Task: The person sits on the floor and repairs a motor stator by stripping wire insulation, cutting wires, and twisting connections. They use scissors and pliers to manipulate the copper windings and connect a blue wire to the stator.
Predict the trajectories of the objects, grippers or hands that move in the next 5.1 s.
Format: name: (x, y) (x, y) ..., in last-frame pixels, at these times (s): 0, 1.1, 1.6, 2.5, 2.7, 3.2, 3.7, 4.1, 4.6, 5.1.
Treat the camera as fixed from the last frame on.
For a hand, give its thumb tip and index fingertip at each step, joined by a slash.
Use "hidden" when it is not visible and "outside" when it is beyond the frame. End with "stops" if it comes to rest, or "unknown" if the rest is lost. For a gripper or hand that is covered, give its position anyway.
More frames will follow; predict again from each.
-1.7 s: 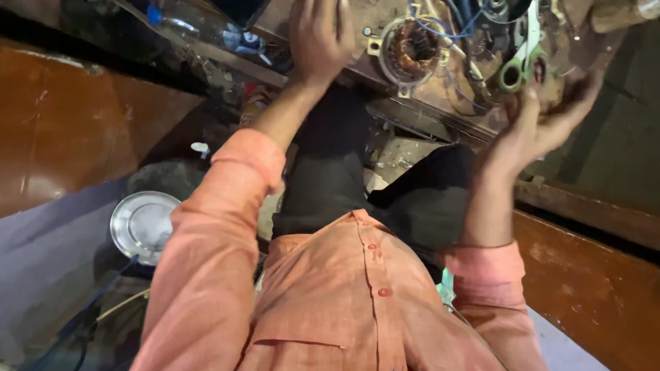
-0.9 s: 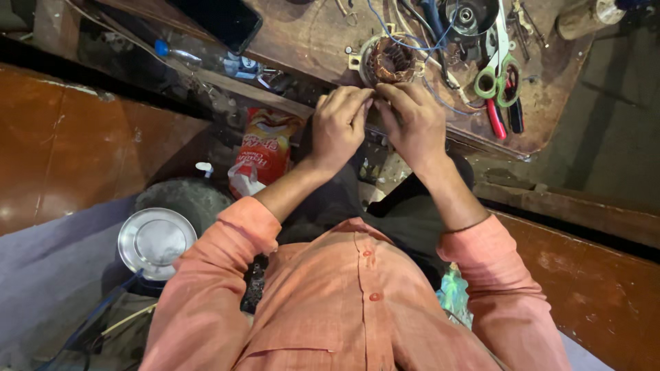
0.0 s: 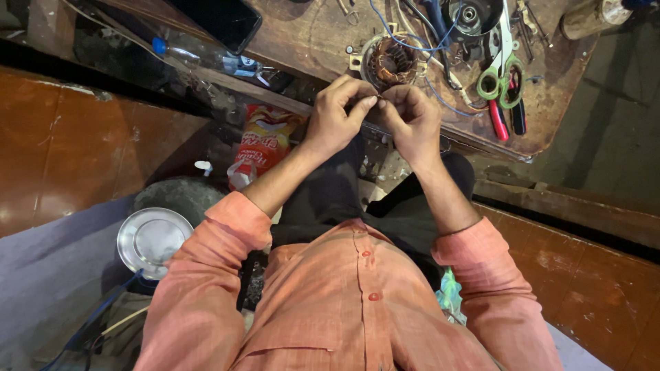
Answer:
motor stator with copper windings: (391, 62) (391, 62) (391, 62) (391, 62) (391, 62) (391, 62) (391, 62) (391, 62) (381, 63) (355, 23)
thin blue wire: (418, 48) (418, 48) (418, 48) (418, 48) (418, 48) (418, 48) (450, 35) hidden hidden hidden
left hand: (370, 98)/(371, 93) (364, 89)/(360, 88) (361, 95)/(354, 110) (355, 121)/(353, 136) (326, 100)/(331, 113) outside (316, 1)/outside (315, 2)/outside outside (282, 32)/outside
right hand: (383, 101)/(387, 98) (375, 104)/(380, 96) (376, 109)/(382, 95) (379, 92)/(378, 82) (376, 108)/(377, 100) (420, 113)/(428, 102) (453, 25)/(458, 25) (412, 43)/outside (393, 53)/(383, 27) (383, 15)/(393, 17)

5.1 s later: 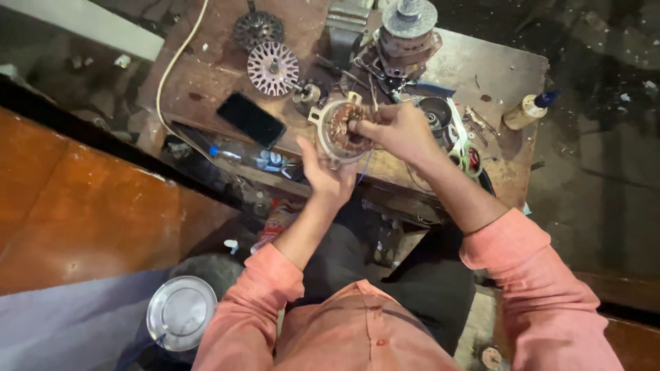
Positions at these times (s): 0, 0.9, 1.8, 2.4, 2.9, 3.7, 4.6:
motor stator with copper windings: (344, 129) (334, 150) (351, 147) (351, 150) stops
left hand: (298, 137)/(335, 111) (291, 134)/(335, 125) (289, 153)/(329, 162) (294, 202)/(342, 200) (352, 190)/(360, 189) (342, 187)/(342, 183) (338, 190)/(338, 187)
right hand: (361, 124)/(371, 125) (375, 168)/(379, 138) (342, 153)/(350, 148) (347, 169)/(349, 161) (363, 208)/(361, 200) (351, 187)/(352, 182) (351, 188)/(349, 196)

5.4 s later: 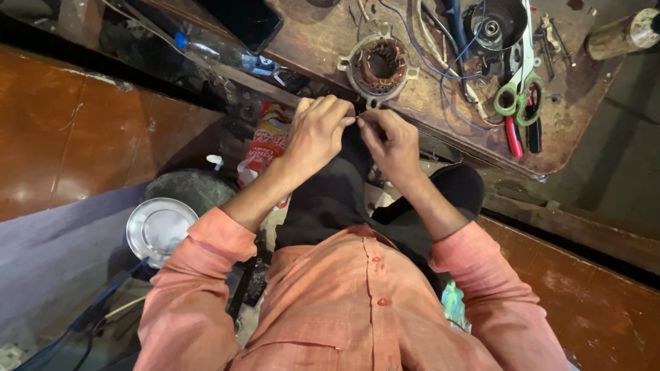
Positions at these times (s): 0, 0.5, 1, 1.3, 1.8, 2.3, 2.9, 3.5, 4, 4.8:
thin blue wire: (443, 74) (443, 74) (443, 74) (443, 74) (443, 74) (443, 74) (443, 74) (443, 74) (443, 74) (296, 90)
cream insulation sleeve: hidden hidden hidden hidden (379, 103) (366, 105) (362, 112) (371, 80) (366, 78) (341, 105)
left hand: (348, 119)/(348, 113) (350, 128)/(347, 120) (354, 105)/(347, 91) (354, 107)/(351, 101) (368, 113)/(371, 101) (361, 113)/(363, 108) (360, 117)/(355, 107) (337, 124)/(339, 91) (368, 79)/(362, 64) (326, 77)/(328, 85)
right hand: (363, 123)/(366, 116) (379, 117)/(366, 124) (369, 110)/(370, 108) (381, 113)/(385, 107) (392, 107)/(396, 93) (381, 102)/(387, 95) (383, 109)/(379, 112) (379, 107)/(374, 116) (378, 111)/(377, 103) (382, 112)/(376, 109)

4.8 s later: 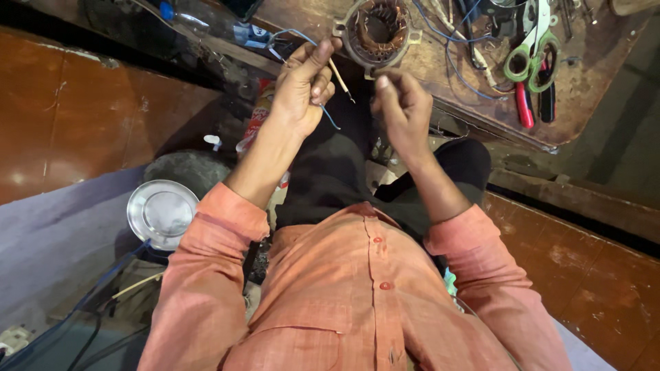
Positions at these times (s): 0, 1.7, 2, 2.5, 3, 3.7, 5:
long blue cable: (111, 273) (111, 273) (111, 273) (111, 273) (111, 273) (111, 273) outside
left hand: (321, 44)/(323, 54) outside outside (297, 118)/(295, 127) (205, 146)/(204, 137) outside (34, 298)/(68, 260)
right hand: (382, 81)/(375, 78) outside (555, 59)/(530, 65) (408, 105)/(406, 101) (357, 123)/(366, 113) (348, 125)/(363, 115) (353, 125)/(363, 107)

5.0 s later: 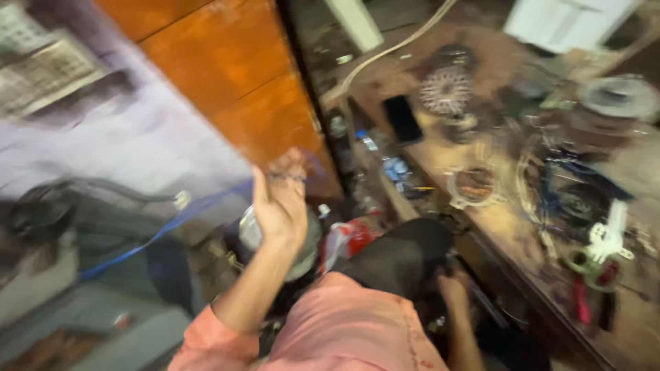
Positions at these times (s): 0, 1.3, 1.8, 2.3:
long blue cable: (191, 211) (585, 370) hidden hidden
left hand: (252, 169)/(276, 166) (591, 349)/(635, 324) unknown
right hand: (433, 253)/(448, 249) (448, 289)/(449, 285) unknown

